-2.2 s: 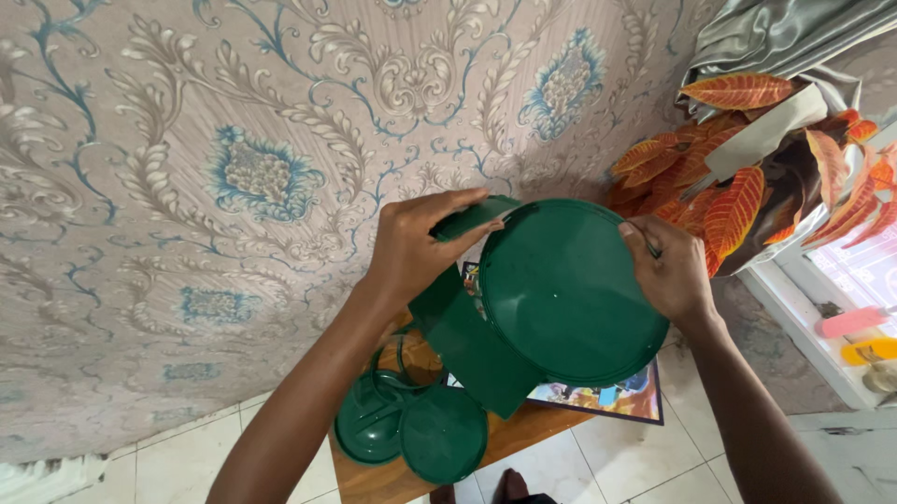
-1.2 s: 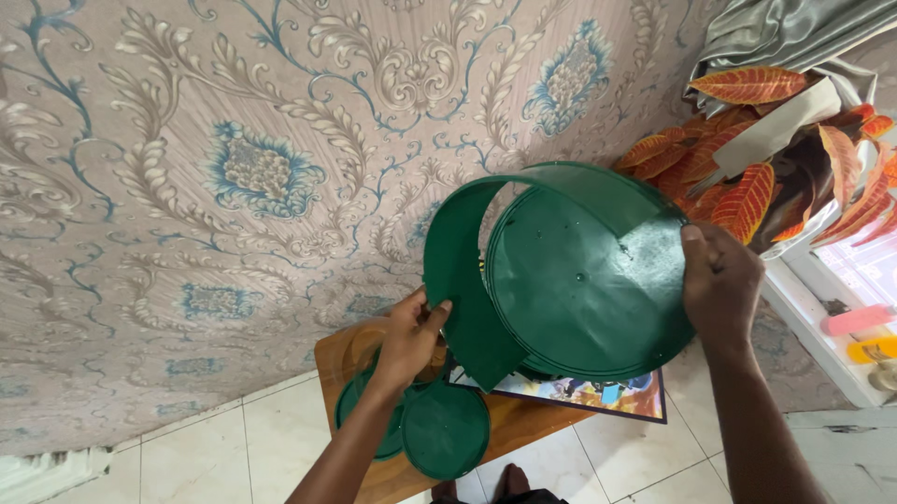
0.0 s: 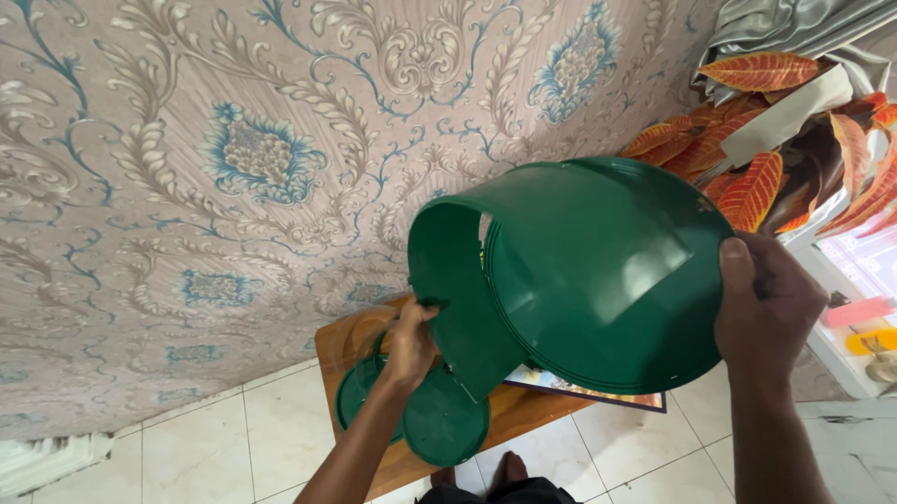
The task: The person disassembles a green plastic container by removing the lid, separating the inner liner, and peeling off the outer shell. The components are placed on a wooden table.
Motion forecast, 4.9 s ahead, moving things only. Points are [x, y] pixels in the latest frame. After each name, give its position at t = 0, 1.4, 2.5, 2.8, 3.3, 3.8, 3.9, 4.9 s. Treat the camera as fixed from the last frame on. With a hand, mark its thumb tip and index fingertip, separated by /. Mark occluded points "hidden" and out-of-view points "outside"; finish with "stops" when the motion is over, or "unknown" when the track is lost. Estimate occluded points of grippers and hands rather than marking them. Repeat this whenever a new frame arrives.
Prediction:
green round plastic base plate: [605, 287] [589, 275] [584, 280] [582, 281] [592, 277] [587, 281] [590, 272] [640, 341]
green curved plastic wall panel: [505, 210] [491, 183] [485, 195] [482, 198] [482, 186] [483, 213] [560, 252] [480, 394]
left hand: [430, 305]/[451, 295] [426, 296]/[441, 278] [427, 289]/[442, 287] [440, 277]/[452, 302] [442, 276]/[458, 301] [451, 281]/[455, 311] [454, 288]/[464, 286] [474, 377]/[472, 373]
right hand: [732, 246]/[728, 249] [713, 244]/[699, 247] [699, 255]/[698, 244] [698, 257]/[696, 244] [704, 252]/[709, 245] [706, 262]/[705, 252] [696, 269]/[698, 263] [805, 411]/[783, 403]

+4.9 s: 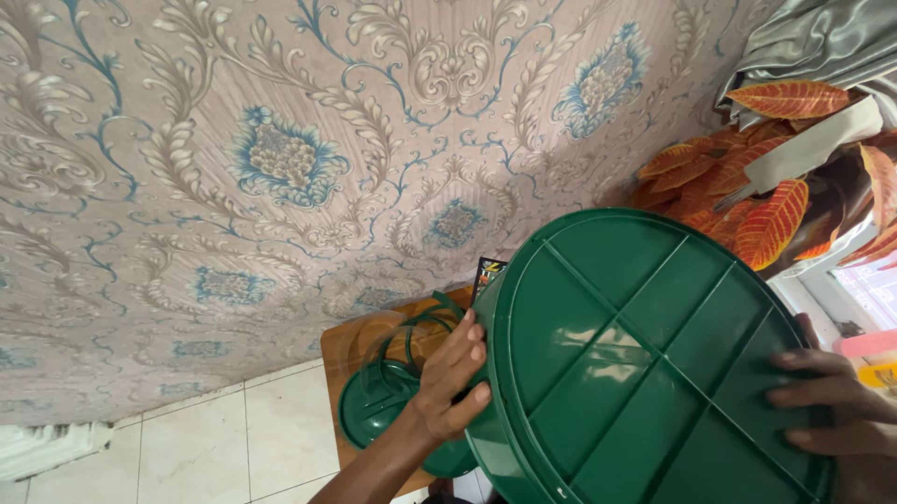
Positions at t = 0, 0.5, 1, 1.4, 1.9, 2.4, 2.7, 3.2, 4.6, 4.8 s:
green round plastic base plate: [656, 361] [669, 370] [664, 375] [660, 364] [659, 341] [669, 388] [674, 376] [644, 289] [623, 201] [690, 225]
green curved plastic wall panel: [493, 406] [505, 419] [612, 437] [611, 423] [591, 431] [496, 443] [514, 429] [625, 290] [546, 198] [525, 241]
left hand: [487, 389]/[489, 386] [500, 391]/[500, 386] [539, 389]/[528, 339] [544, 387]/[533, 346] [525, 379]/[521, 347] [498, 380]/[460, 363] [498, 370]/[472, 354] [484, 311]/[479, 277] [494, 296]/[492, 293] [478, 301]/[477, 311]
right hand: [825, 443]/[802, 434] [815, 448]/[803, 439] [760, 428]/[747, 405] [743, 402]/[733, 393] [737, 377]/[738, 379] [770, 454]/[779, 396] [762, 416]/[777, 390] [734, 355]/[740, 351] [563, 281]/[570, 277] [613, 273]/[620, 266]

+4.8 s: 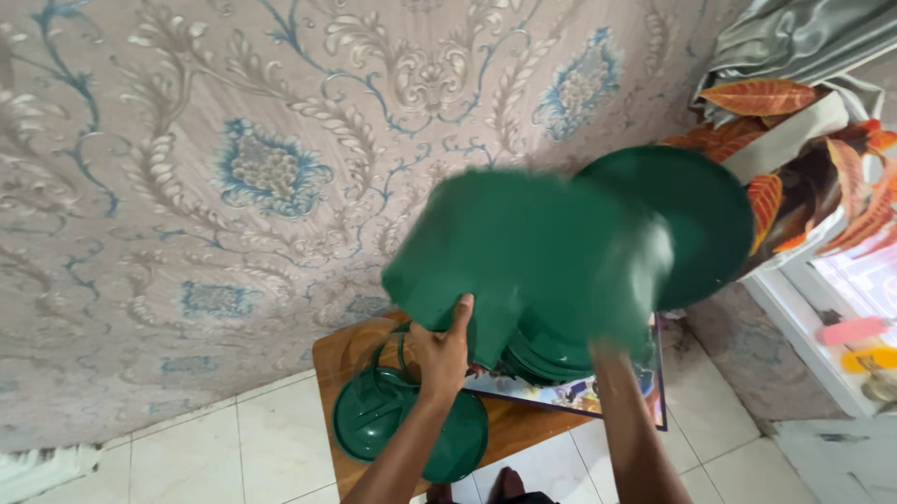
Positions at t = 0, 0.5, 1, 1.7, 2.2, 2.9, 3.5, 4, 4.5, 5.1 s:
green round plastic base plate: [670, 224] [539, 258] [440, 412] [479, 431] [463, 414] [454, 411] [448, 408] [453, 419] stops
green curved plastic wall panel: [512, 245] [359, 229] [294, 335] [401, 343] [415, 334] [412, 341] [405, 342] [407, 342] [413, 366] [413, 366]
left hand: [466, 305]/[466, 316] [376, 331]/[384, 335] [300, 426]/[297, 414] [383, 403]/[368, 402] [392, 391]/[375, 393] [389, 395]/[372, 392] [389, 403]/[365, 387] [392, 395]/[392, 411] [439, 385]/[441, 376] [520, 315]/[511, 287]
right hand: [599, 274]/[605, 267] [537, 311]/[535, 307] [471, 438]/[471, 409] [478, 471]/[464, 457] [462, 448]/[453, 436] [442, 451]/[437, 439] [434, 451]/[425, 435] [423, 466]/[432, 462] [469, 417]/[473, 401] [556, 322]/[561, 289]

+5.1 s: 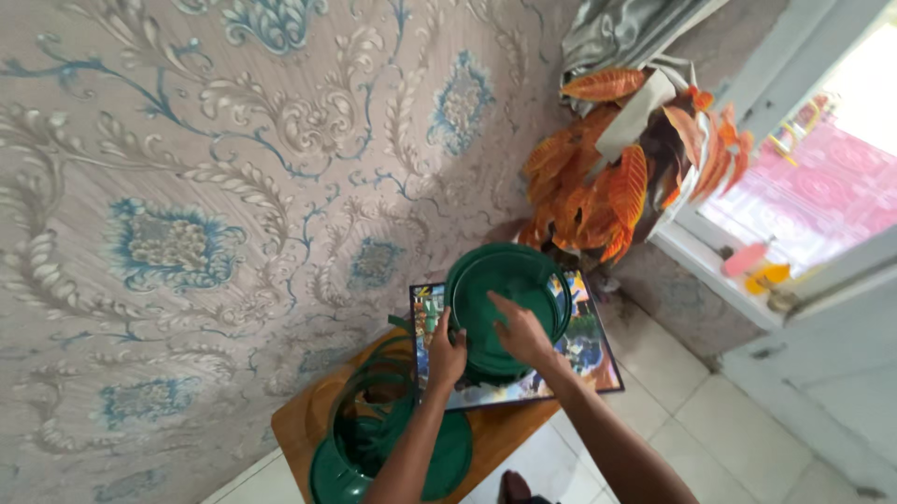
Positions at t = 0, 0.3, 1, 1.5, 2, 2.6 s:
left hand: [464, 327]/[448, 304] [468, 332]/[453, 311] [465, 336]/[451, 313] [470, 347]/[451, 315] [482, 348]/[447, 334] [481, 346]/[450, 336]
right hand: [497, 321]/[492, 290] [493, 303]/[468, 273] [524, 280]/[514, 268] [503, 346]/[506, 335] [477, 354]/[486, 358] [471, 354]/[488, 362]

